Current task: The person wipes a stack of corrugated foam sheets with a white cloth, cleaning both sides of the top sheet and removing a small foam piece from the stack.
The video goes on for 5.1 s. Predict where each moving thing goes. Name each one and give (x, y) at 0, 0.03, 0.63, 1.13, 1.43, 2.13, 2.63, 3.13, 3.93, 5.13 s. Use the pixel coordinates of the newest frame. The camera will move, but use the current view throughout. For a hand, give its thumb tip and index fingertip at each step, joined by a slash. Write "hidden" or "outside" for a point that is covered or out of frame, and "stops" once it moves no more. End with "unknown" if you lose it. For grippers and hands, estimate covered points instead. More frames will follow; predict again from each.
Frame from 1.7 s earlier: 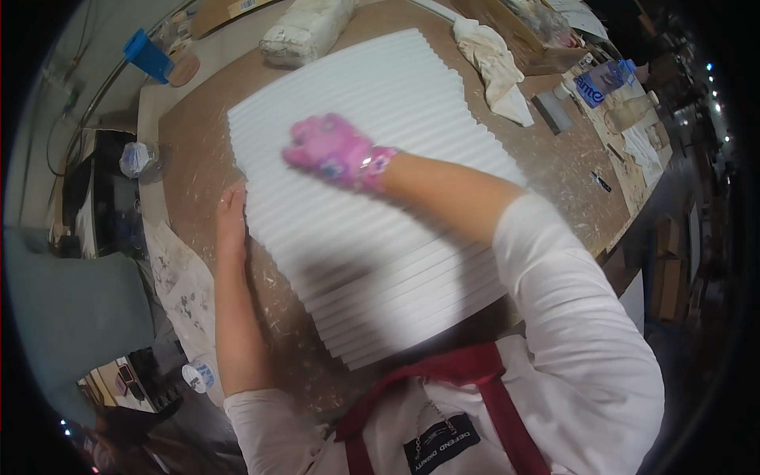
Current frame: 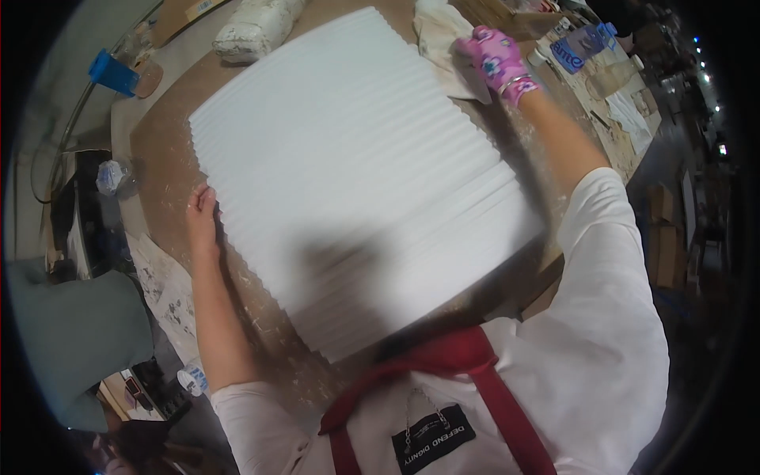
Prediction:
white cloth: (442, 42) (442, 42) (442, 42) (442, 42) (442, 42) (433, 53) (488, 18) (630, 161) (562, 189) (548, 179)
small pale foam block: (462, 50) (456, 47) (446, 106) (193, 319) (179, 319) hidden hidden (200, 346) stops
left hand: (209, 194)/(207, 188) (208, 195)/(206, 189) (234, 317)/(248, 318) (315, 352)/(313, 348) (320, 357)/(315, 350) (291, 361)/(278, 355) (322, 348)/(286, 339) (341, 337)/(291, 328) (359, 328)/(319, 306) (353, 330)/(323, 305)
right hand: (445, 59)/(442, 48) (458, 56)/(454, 42) (455, 93)/(446, 83) (200, 330)/(196, 310) (198, 348)/(192, 328) (434, 38)/(433, 26) (514, 27)/(500, 21) (631, 188)/(653, 161) (561, 206)/(555, 180) (563, 176)/(556, 164)

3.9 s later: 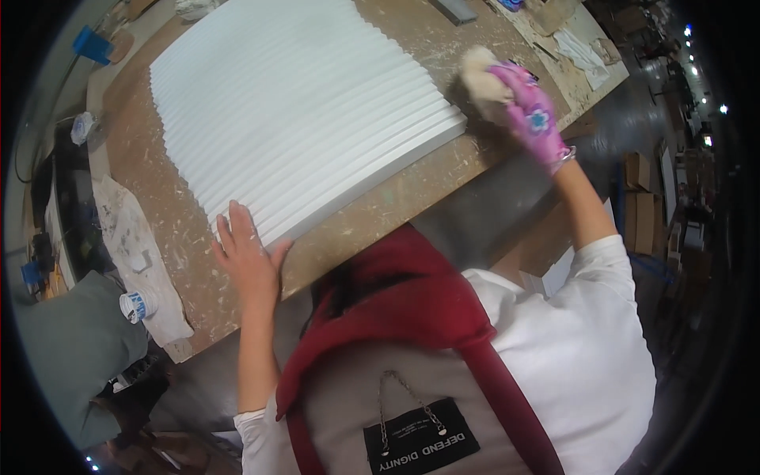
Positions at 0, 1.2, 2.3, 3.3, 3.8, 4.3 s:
white cloth: (484, 81) (481, 87) (418, 116) (491, 80) (486, 99) (283, 162)
left hand: (283, 239)/(239, 208) (278, 243)/(244, 209) (280, 245)/(260, 212) (278, 245)/(260, 212) (262, 256)/(207, 237) (268, 250)/(228, 236)
right hand: (490, 103)/(477, 74) (498, 85)/(492, 76) (441, 135)/(417, 120) (502, 99)/(487, 85) (494, 90)/(483, 74) (287, 239)/(256, 230)

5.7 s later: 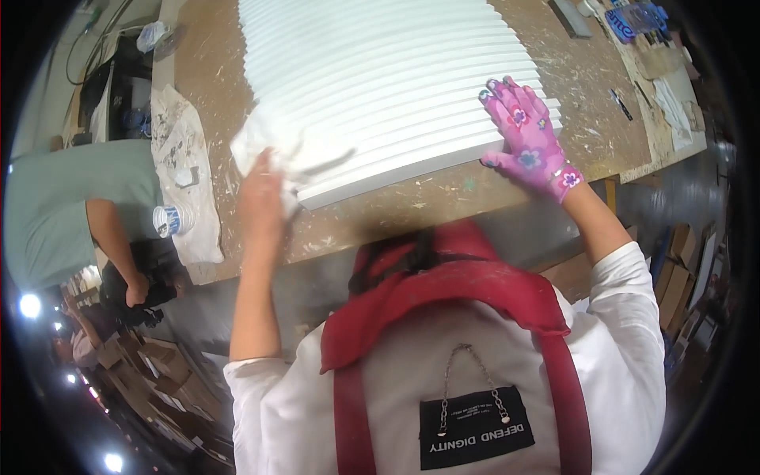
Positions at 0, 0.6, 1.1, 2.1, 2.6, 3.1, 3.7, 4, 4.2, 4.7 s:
white cloth: (275, 145) (239, 175) (248, 154) (363, 89) (319, 67) (362, 72) (277, 72) (266, 71) (292, 64) (246, 77)
left hand: (278, 171)/(271, 153) (243, 168)/(235, 162) (258, 172)/(255, 165) (350, 118)/(345, 90) (309, 105)/(300, 91) (360, 74)/(348, 63) (281, 72)/(267, 64) (278, 95)/(267, 87) (298, 62)/(280, 55) (258, 96)/(248, 90)
right hand: (488, 153)/(486, 95) (488, 155)/(481, 98) (473, 157)/(463, 94) (475, 158)/(474, 95) (472, 157)/(469, 89) (456, 73)/(462, 27) (458, 65)/(460, 28) (456, 67)/(460, 29) (454, 67)/(458, 30) (435, 40)/(437, 9)

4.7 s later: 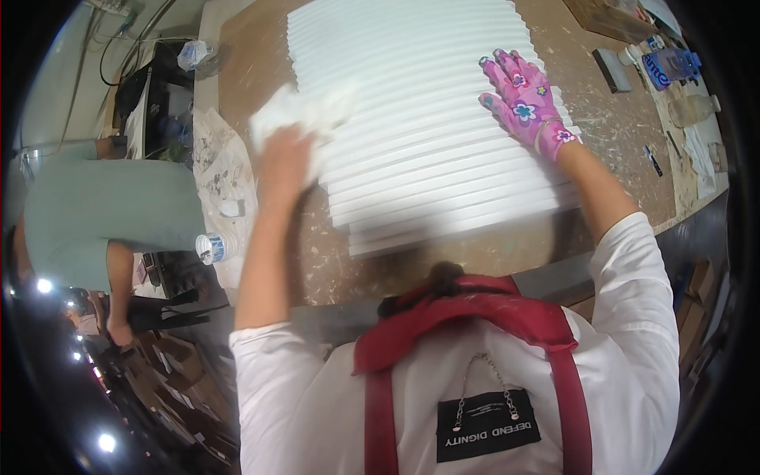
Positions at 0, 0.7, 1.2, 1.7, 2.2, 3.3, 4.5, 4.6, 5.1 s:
white cloth: (297, 116) (275, 122) (275, 131) (264, 117) (428, 47) (367, 48) (411, 163) (530, 128) (588, 133)
left hand: (310, 139)/(299, 130) (264, 117)/(267, 115) (279, 141)/(269, 132) (265, 124)/(265, 120) (431, 70)/(418, 58) (349, 43)/(363, 39) (411, 229)/(393, 175) (413, 224)/(390, 172) (336, 213)/(320, 194)
right hand: (486, 97)/(489, 62) (489, 87)/(493, 57) (489, 85)/(492, 56) (486, 85)/(492, 55) (480, 77)/(488, 46) (436, 52)/(439, 19) (461, 180)/(444, 175) (553, 154)/(516, 120) (596, 143)/(592, 132)

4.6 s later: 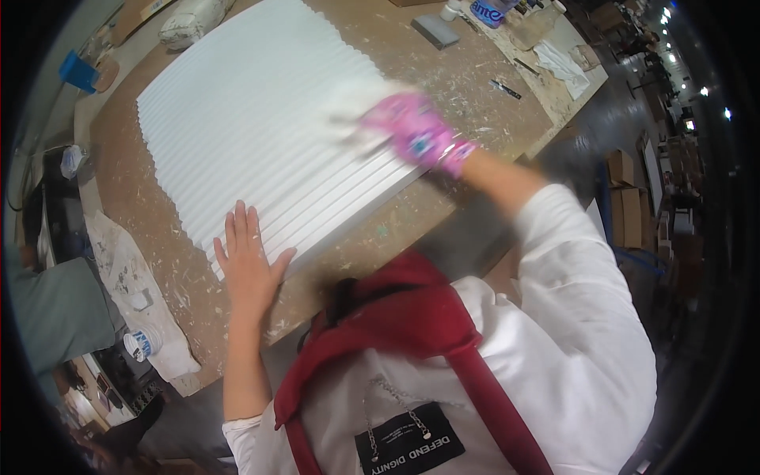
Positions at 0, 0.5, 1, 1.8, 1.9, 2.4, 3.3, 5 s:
white cloth: (362, 116) (426, 96) (447, 78) (244, 133) (211, 161) (223, 144) (212, 153) (272, 87)
left hand: (288, 249)/(249, 210) (220, 267)/(204, 255) (205, 252)/(179, 246) (208, 186)/(189, 166) (208, 186)/(189, 166) (203, 189)/(186, 169) (206, 188)/(188, 168) (195, 168)/(183, 147)
right hand: (394, 130)/(345, 115) (435, 100)/(430, 93) (456, 63)/(445, 61) (272, 164)/(266, 145) (234, 193)/(227, 178) (260, 158)/(248, 148) (235, 180)/(233, 162) (301, 87)/(292, 77)

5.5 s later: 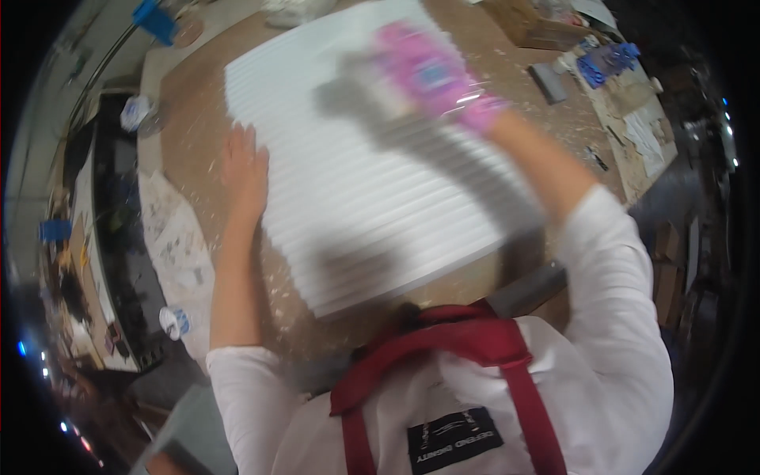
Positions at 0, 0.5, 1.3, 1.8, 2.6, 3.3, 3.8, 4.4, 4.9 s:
white cloth: (380, 89) (485, 46) (372, 25) (300, 84) (214, 95) (203, 98) outside outside (457, 9)
left hand: (260, 153)/(248, 131) (271, 152)/(262, 130) (377, 33)/(355, 20) (314, 108)/(304, 84) (234, 106)/(226, 98) (206, 115)/(201, 108) (259, 54)/(240, 36) (270, 57)/(254, 51) (258, 61)/(243, 53)
right hand: (379, 95)/(360, 53) (482, 70)/(473, 47) (409, 68)/(388, 48) (425, 75)/(419, 46) (417, 75)/(417, 49) (414, 76)/(412, 48) (313, 12)/outside (400, 5)/outside (446, 14)/(442, 4)

